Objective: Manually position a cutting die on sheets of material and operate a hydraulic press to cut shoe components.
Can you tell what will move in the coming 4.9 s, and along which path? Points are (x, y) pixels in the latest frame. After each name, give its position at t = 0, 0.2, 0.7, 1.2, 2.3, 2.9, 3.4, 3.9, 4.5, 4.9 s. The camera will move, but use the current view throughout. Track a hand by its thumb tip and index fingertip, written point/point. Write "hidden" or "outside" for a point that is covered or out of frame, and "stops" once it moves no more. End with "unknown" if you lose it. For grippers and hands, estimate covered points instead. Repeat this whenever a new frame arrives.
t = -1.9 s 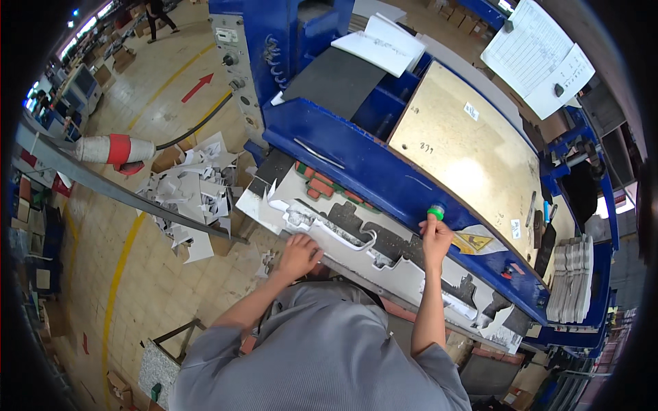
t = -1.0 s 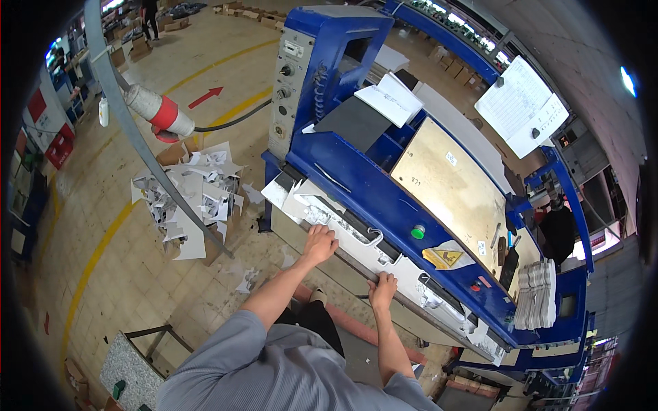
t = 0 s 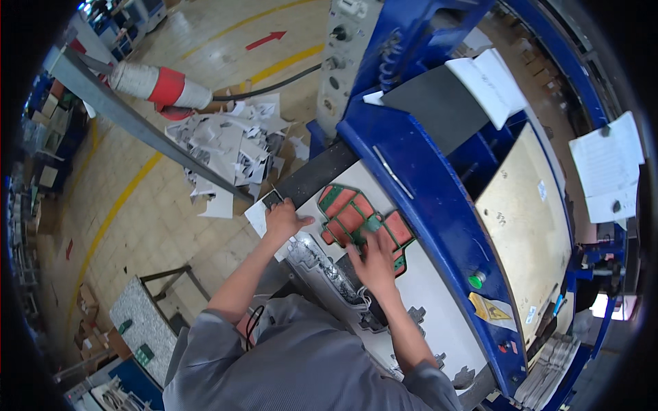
green and red cutting die: (368, 226) (363, 228) (354, 227) (360, 231) (429, 335) (428, 331) (440, 303) (434, 290) stops
large grey cardboard sheet: (386, 283) (378, 282) (370, 279) (386, 295) stops
left hand: (311, 223)/(291, 207) (306, 226)/(286, 216) (291, 234)/(278, 225) (340, 188)/(331, 170) (364, 252)/(374, 247) (364, 284)/(367, 277) (377, 274)/(388, 248) (388, 266)/(406, 238) (387, 255)/(402, 238) (389, 253)/(394, 245)
right hand: (350, 250)/(366, 233) (318, 223)/(347, 189) (323, 224)/(348, 193) (322, 226)/(347, 189) (468, 356)/(446, 345) (411, 370)/(429, 368) (428, 328)/(454, 314) (435, 307)/(457, 298) (430, 311)/(449, 307) (430, 312)/(449, 308)

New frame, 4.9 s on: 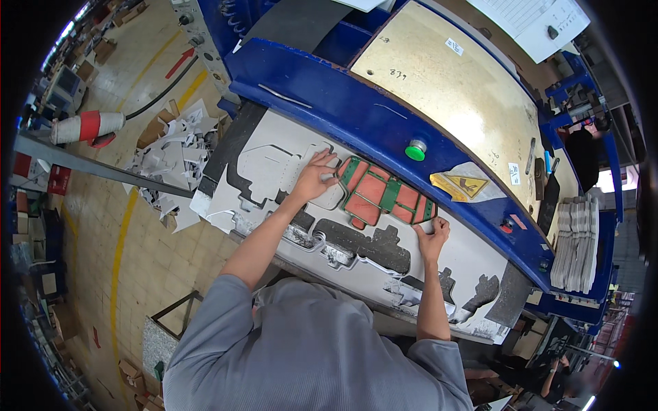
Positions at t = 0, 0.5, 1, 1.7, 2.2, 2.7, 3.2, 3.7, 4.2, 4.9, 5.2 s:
green and red cutting die: (389, 194) (388, 194) (388, 193) (389, 185) (389, 185) (389, 185) (389, 185) (389, 185) (382, 202) (421, 257) (460, 273)
sliding press table: (360, 228) (360, 228) (360, 228) (360, 228) (380, 200) (384, 192) (391, 191) (368, 215) (367, 245) stops
left hand: (337, 182)/(338, 172) (336, 184)/(338, 174) (337, 183)/(338, 174) (316, 173)/(316, 165) (330, 214)/(325, 215) (338, 203)/(333, 204) (338, 203)/(333, 199) (320, 235)/(313, 236) (336, 175)/(333, 155) (337, 174)/(335, 149) (359, 226)/(367, 212)
right hand: (414, 227)/(432, 216) (414, 229)/(431, 220) (414, 229)/(431, 220) (425, 232)/(438, 225) (414, 197)/(410, 210) (397, 251)/(404, 242) (397, 250)/(405, 243) (373, 281)/(379, 278) (331, 216)/(353, 185) (403, 276)/(450, 261) (504, 290)/(487, 279)

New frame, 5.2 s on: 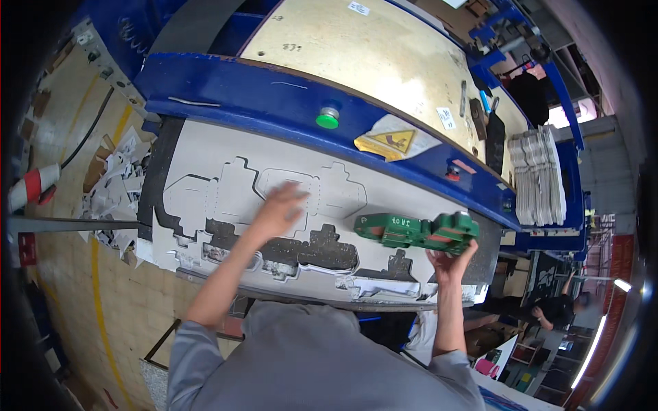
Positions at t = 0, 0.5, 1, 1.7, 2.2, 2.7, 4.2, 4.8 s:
green and red cutting die: (416, 232) (382, 227) (382, 227) (384, 225) (378, 226) (384, 219) hidden (379, 183)
sliding press table: (324, 221) (324, 221) (324, 221) (324, 221) (324, 221) (324, 221) (355, 173) (357, 196)
left hand: (299, 213)/(303, 196) (331, 237)/(335, 203) (334, 244)/(332, 212) (338, 244)/(335, 213) unknown
right hand: (470, 238)/(448, 231) (415, 248)/(404, 260) (408, 251)/(419, 229) (409, 250)/(420, 232) (410, 251)/(420, 233) (414, 249)/(428, 225) (419, 234)/(431, 224) (417, 258)/(423, 251)

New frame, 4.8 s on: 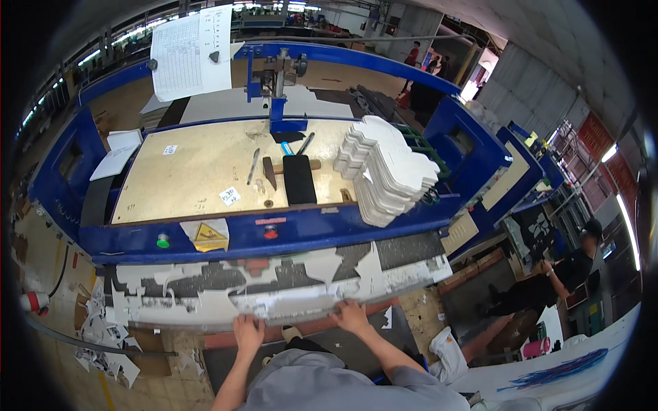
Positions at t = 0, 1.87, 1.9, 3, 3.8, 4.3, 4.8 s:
green and red cutting die: (257, 264) (387, 298) (388, 298) (410, 280) stops
sliding press table: (283, 283) (264, 320) stops
grey cardboard cutout: hidden (276, 304) (276, 304) (278, 306) (243, 316) (212, 300) (210, 296)
left hand: (261, 322)/(254, 324) (268, 313)/(259, 303) (268, 311)/(257, 300) (226, 315)/(229, 313) (226, 318)/(223, 305) (205, 290)/(203, 283) (208, 299)/(202, 283)
right hand: (329, 312)/(338, 303) (433, 280)/(422, 278) (434, 276)/(421, 275) (324, 294)/(317, 270) (259, 304)/(262, 306) (251, 299)/(251, 300) (240, 297)/(243, 299)

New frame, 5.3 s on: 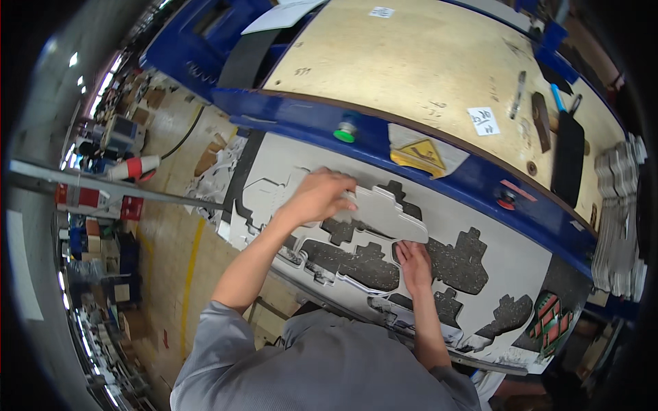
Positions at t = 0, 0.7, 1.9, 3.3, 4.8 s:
green and red cutting die: (550, 322) (550, 322) (550, 322) (550, 322) (562, 312)
large grey cardboard sheet: (391, 247) (391, 247) (391, 247) (403, 230) (416, 260)
grey cardboard cutout: (360, 211) (289, 202) (314, 219) hidden hidden
grey cardboard cutout: (360, 214) (291, 204) (316, 222) hidden hidden
grey cardboard cutout: (269, 197) (269, 197) (307, 226) hidden hidden
left hand: (351, 211)/(349, 192) (289, 221)/(295, 222) (274, 209)/(253, 182) (381, 253)/(381, 237) (453, 343)/(464, 325)
right hand: (412, 245)/(412, 235) (407, 244)/(409, 240) (357, 252)/(374, 246) unknown

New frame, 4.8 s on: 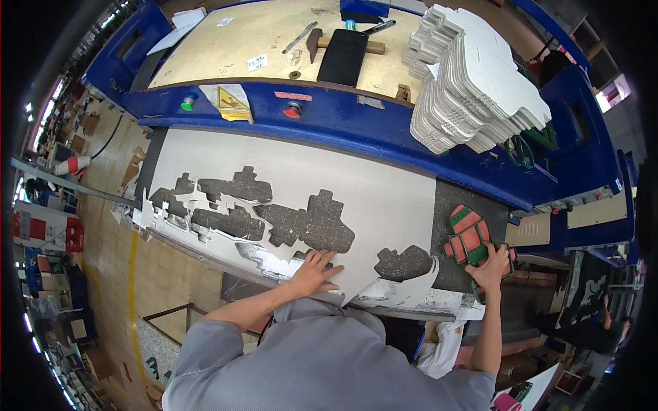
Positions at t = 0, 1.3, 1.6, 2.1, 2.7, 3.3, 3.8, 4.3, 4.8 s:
green and red cutting die: (475, 242) (380, 204) (381, 197) (382, 193) (382, 197) (388, 200) (384, 198) (389, 199) (380, 183)
left hand: (338, 290)/(343, 267) (328, 219)/(339, 188) (332, 207)/(341, 176) (331, 204)/(342, 173) (331, 204)/(338, 172) (333, 203)/(344, 173) (331, 201)/(341, 173) (328, 197)/(336, 174) (213, 187)/(217, 179)
right hand: (469, 269)/(485, 244) (392, 226)/(403, 234) (397, 212)/(400, 221) (405, 208)/(411, 215) (417, 212)/(429, 207) (422, 218)/(435, 212) (418, 217)/(435, 211) (410, 218)/(421, 219) (379, 180)/(401, 187)

